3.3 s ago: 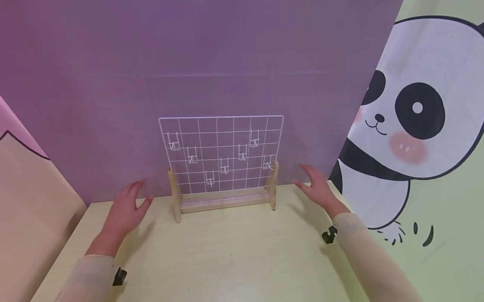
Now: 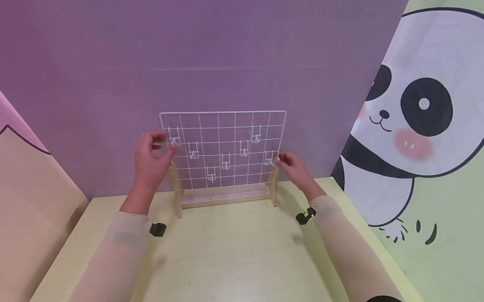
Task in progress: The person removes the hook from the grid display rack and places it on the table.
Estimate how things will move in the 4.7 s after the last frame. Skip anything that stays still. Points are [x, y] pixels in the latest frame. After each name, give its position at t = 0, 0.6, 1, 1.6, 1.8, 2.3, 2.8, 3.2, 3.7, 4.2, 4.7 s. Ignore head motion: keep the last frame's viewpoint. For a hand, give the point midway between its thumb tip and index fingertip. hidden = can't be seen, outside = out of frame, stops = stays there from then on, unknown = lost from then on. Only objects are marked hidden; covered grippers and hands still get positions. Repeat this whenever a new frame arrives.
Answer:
white wire hook: [175, 138] [175, 138] [175, 137] [174, 134] [173, 136] [171, 146] [169, 157] [172, 163] [179, 174] [187, 186] [191, 196]
left hand: [166, 141] [169, 144] [170, 142] [168, 139] [167, 140] [164, 150] [161, 162] [163, 168] [169, 178] [176, 189] [180, 195]

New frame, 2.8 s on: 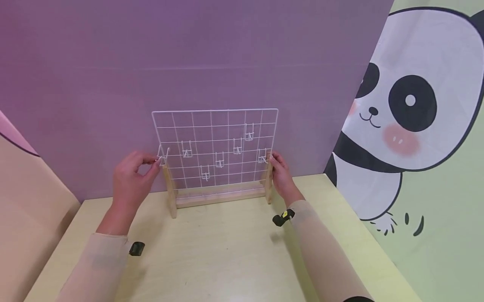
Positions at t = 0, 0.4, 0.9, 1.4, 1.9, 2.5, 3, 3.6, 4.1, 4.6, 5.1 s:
white wire hook: [163, 157] [166, 162] [173, 173] [181, 185] [185, 195] [188, 199] [190, 204] [190, 208] stops
left hand: [155, 162] [156, 168] [163, 178] [170, 188] [174, 195] [177, 202] [178, 207] [178, 211] [181, 214] stops

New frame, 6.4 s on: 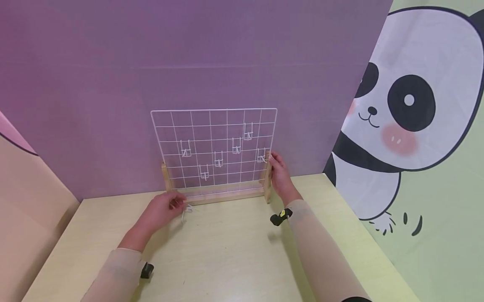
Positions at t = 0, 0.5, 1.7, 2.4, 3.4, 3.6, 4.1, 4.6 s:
left hand: [181, 203] [179, 185] [180, 155] [180, 155] [177, 150] [176, 151] [174, 154] [172, 161]

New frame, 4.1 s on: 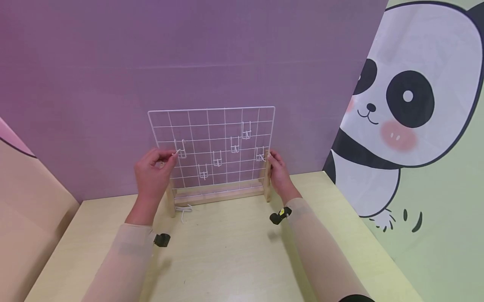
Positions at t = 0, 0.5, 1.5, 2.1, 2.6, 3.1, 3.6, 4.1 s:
white wire hook: [181, 151] [179, 157] [182, 173] [187, 179] [190, 184] [194, 189] [197, 195] [201, 197]
left hand: [172, 154] [170, 161] [173, 176] [177, 182] [181, 188] [183, 192] [186, 195] [190, 197]

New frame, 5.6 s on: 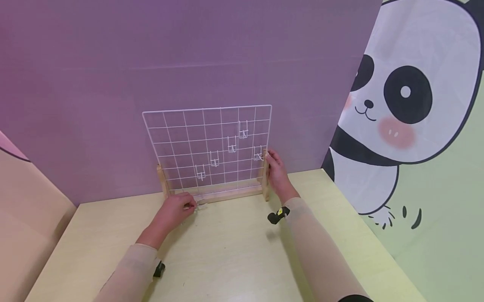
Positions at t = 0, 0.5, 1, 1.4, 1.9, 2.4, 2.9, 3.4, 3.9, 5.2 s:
left hand: [190, 207] [189, 208] [192, 209] [193, 211] [193, 213] [193, 212] [193, 209] [192, 192] [197, 182] [197, 179]

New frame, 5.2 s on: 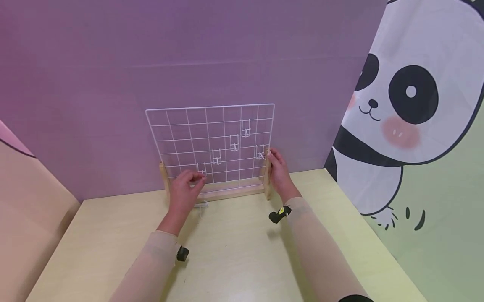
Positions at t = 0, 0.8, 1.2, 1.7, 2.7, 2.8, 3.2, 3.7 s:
white wire hook: [202, 171] [201, 169] [201, 171] [205, 175] [212, 180] [212, 182] [213, 185] [217, 191]
left hand: [200, 177] [198, 175] [197, 176] [197, 180] [203, 185] [203, 186] [202, 188] [206, 193]

